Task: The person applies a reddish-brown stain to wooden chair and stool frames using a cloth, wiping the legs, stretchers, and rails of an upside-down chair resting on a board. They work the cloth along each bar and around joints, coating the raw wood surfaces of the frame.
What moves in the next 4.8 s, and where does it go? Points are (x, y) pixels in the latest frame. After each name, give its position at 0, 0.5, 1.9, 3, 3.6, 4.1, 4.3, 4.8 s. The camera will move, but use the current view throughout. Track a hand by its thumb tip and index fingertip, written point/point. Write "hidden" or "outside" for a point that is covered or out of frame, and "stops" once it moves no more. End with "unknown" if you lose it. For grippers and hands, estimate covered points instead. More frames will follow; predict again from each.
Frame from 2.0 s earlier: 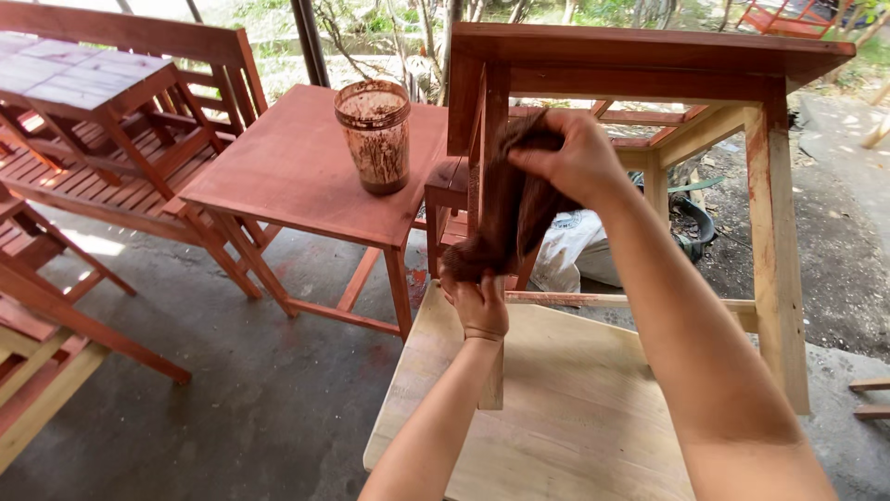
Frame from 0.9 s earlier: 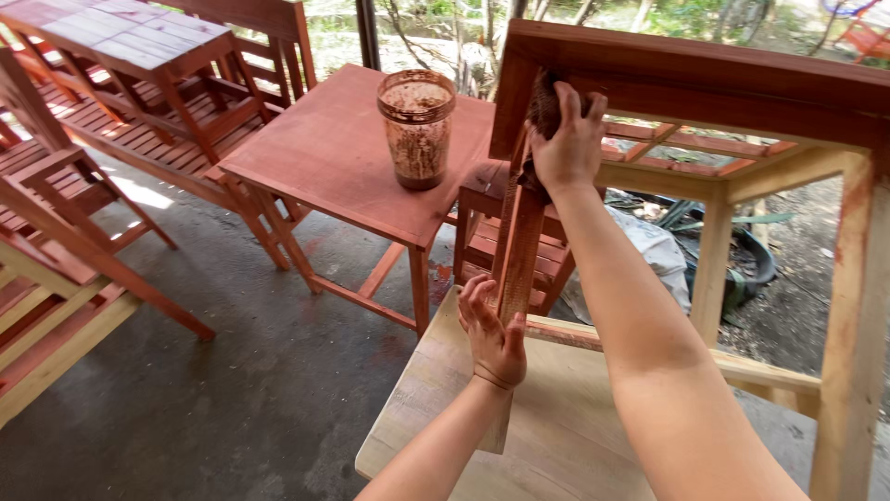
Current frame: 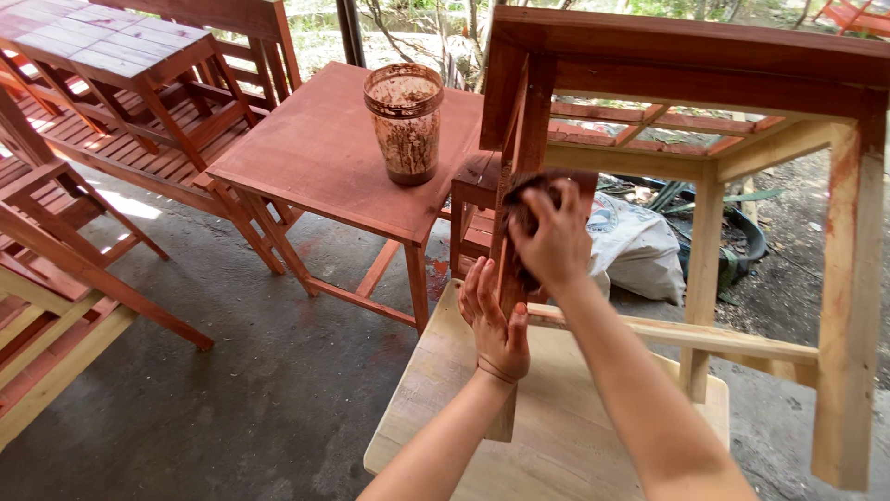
brown stain-soaked cloth: (533, 209) (528, 115) (521, 277) (602, 325) (519, 447) (518, 373) (513, 412) (522, 445)
left hand: (520, 305)/(490, 262) (513, 306)/(482, 264) (503, 247)/(509, 245) (541, 263)/(560, 253) (538, 290)/(545, 263) (542, 319)/(543, 264) (529, 293)/(542, 257) (511, 329)/(548, 318)
right hand: (514, 221)/(530, 197) (504, 125)/(534, 96) (509, 275)/(530, 256) (561, 311)/(642, 308) (504, 448)/(536, 432) (504, 376)/(535, 355) (496, 416)/(522, 392) (507, 442)/(540, 434)

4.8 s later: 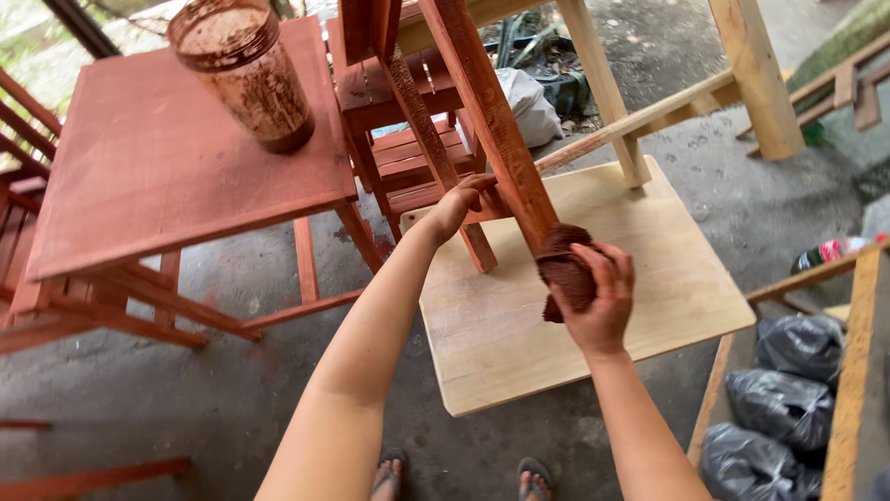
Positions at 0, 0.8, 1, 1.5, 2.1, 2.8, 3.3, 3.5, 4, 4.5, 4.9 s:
brown stain-soaked cloth: (566, 270) (506, 264) (503, 270) (501, 272) (499, 285) (476, 231) (470, 257) (464, 257) (477, 256) (455, 253) (455, 255)
left hand: (483, 198)/(504, 170) (480, 231)/(521, 204) (485, 235)/(525, 206) (483, 234)/(526, 205) (432, 198)/(462, 174) (421, 167)/(442, 141) (420, 175)/(446, 145) (419, 176)/(446, 145) (416, 177)/(446, 147) (443, 224)/(459, 243) (461, 229)/(463, 237)
right hand: (551, 279)/(576, 248) (475, 258)/(486, 257) (479, 270)/(483, 260) (477, 263)/(487, 262) (481, 298)/(488, 278) (450, 241)/(480, 223) (455, 265)/(483, 255) (460, 251)/(492, 243) (454, 270)/(481, 263) (455, 247)/(475, 241) (470, 246)/(468, 232)

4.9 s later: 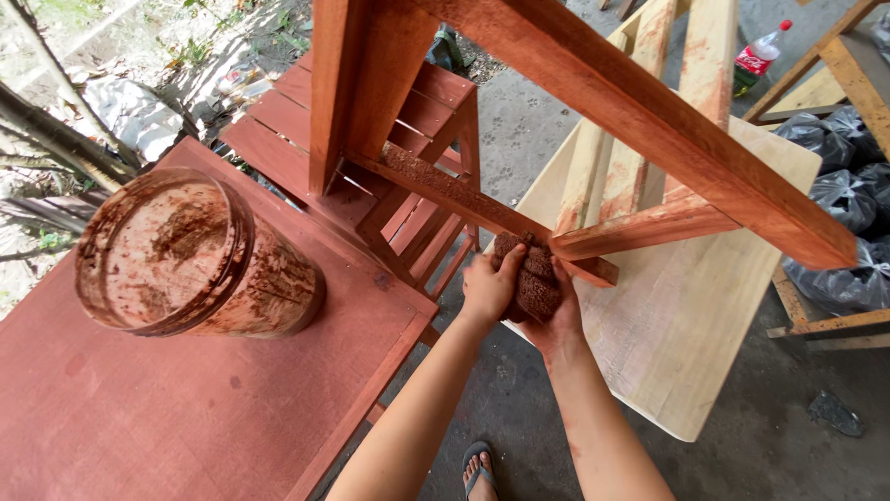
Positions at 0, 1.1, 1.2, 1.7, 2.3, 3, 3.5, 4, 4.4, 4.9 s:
brown stain-soaked cloth: (531, 278) (522, 219) (532, 221) (415, 163) (533, 232) (831, 313) (888, 152) outside outside (635, 148)
left hand: (520, 250)/(513, 254) (408, 233)/(386, 205) (411, 232)/(388, 203) (383, 231)/(365, 196) (459, 242)/(451, 211) (636, 168)/(629, 116) (521, 109)/(464, 103) (377, 139)/(324, 127) (358, 159)/(311, 140) (460, 168)/(425, 153)
right hand: (551, 260)/(526, 247) (515, 254)/(516, 222) (529, 258)/(529, 228) (409, 193)/(405, 161) (527, 251)/(530, 232) (824, 313)/(859, 282) (888, 157)/outside outside (381, 20)/outside (642, 196)/(624, 175)

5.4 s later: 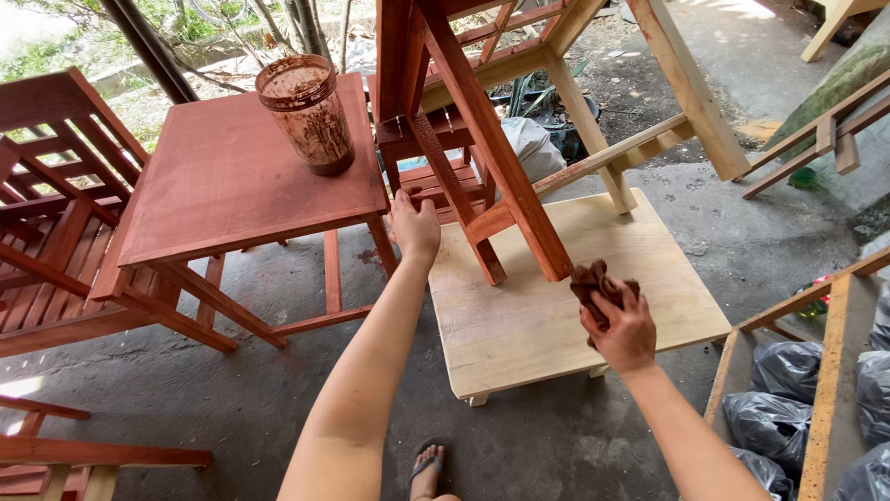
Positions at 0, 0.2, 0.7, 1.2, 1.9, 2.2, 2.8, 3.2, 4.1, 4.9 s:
brown stain-soaked cloth: (598, 292) (545, 224) (446, 41) (498, 117) (651, 357) (573, 295) (510, 258) (483, 267) (490, 270) (507, 289)
left hand: (427, 196)/(419, 186) (410, 178)/(402, 165) (347, 141)/(345, 131) (387, 147)/(387, 138) (455, 215)/(457, 209) (453, 198)/(457, 190) (402, 203)/(406, 200) (385, 222)/(389, 219) (402, 228)/(408, 228) (419, 247)/(426, 247)
right hand: (581, 310)/(590, 292) (536, 250)/(533, 228) (431, 75)/(437, 71) (473, 143)/(476, 131) (619, 361)/(618, 349) (564, 326)/(560, 319) (489, 271)/(492, 257) (462, 280)/(461, 270) (470, 278)/(476, 267) (499, 298)/(513, 280)

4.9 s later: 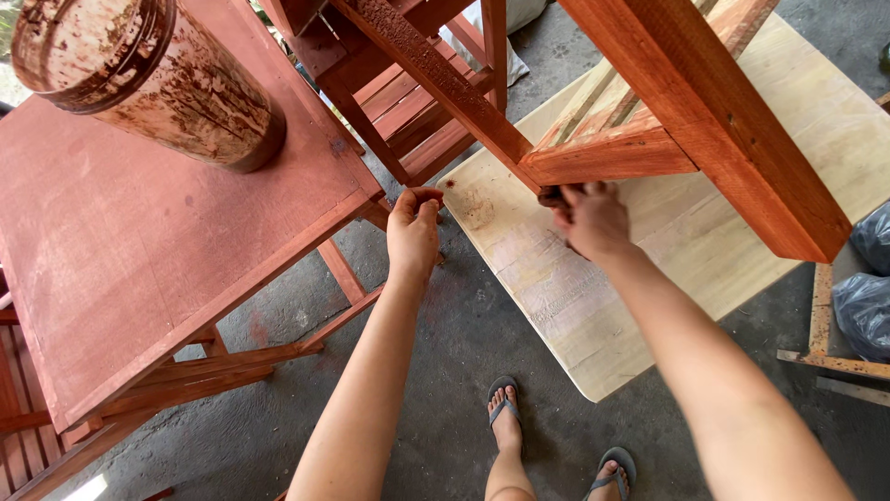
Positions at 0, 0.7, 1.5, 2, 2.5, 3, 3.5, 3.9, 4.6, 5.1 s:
brown stain-soaked cloth: (563, 198) (540, 223) (524, 213) (857, 188) outside outside outside (580, 55) (601, 38) outside
left hand: (432, 201)/(441, 196) (426, 184)/(435, 178) (395, 154)/(406, 147) (604, 69)/(600, 42) outside outside outside outside outside outside
right hand: (556, 214)/(567, 181) (533, 248)/(539, 212) (502, 219)/(517, 201) outside outside outside outside (570, 109)/(547, 96) (614, 87)/(582, 70) outside

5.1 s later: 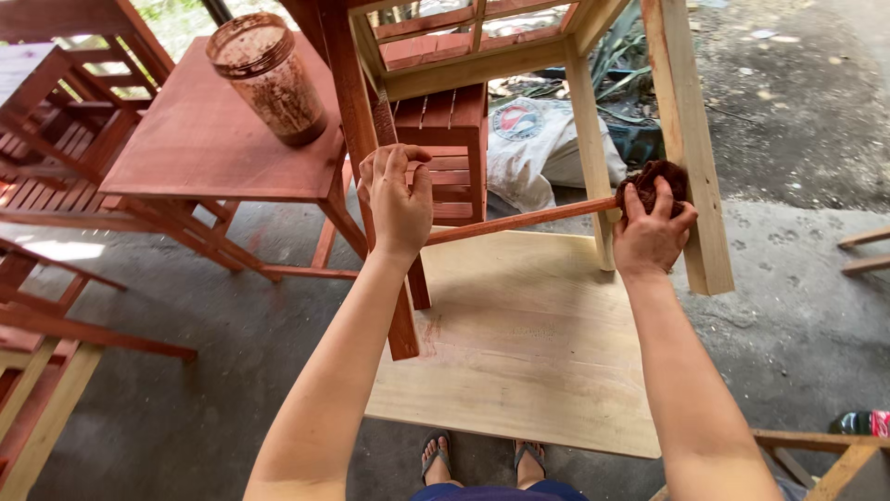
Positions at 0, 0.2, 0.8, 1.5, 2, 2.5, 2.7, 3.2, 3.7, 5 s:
brown stain-soaked cloth: (655, 189) (601, 205) (371, 142) (452, 121) (371, 84) (391, 183) (372, 94) (361, 65) (366, 70) (437, 312)
left hand: (422, 168)/(425, 161) (381, 167)/(381, 161) (284, 210)/(282, 203) (280, 182)/(284, 179) (251, 187)/(257, 181) (252, 183)/(259, 179) (228, 199)/(236, 193) (205, 218)/(213, 212) (222, 206)/(228, 200) (299, 248)/(307, 243)
right hand: (624, 222)/(631, 192) (604, 177)/(615, 156) (363, 133)/(377, 108) (487, 86)/(458, 78) (360, 85)/(369, 62) (381, 175)/(393, 158) (359, 85)/(375, 69) (353, 28)/(360, 21) (365, 37)/(370, 38) (429, 327)/(432, 305)

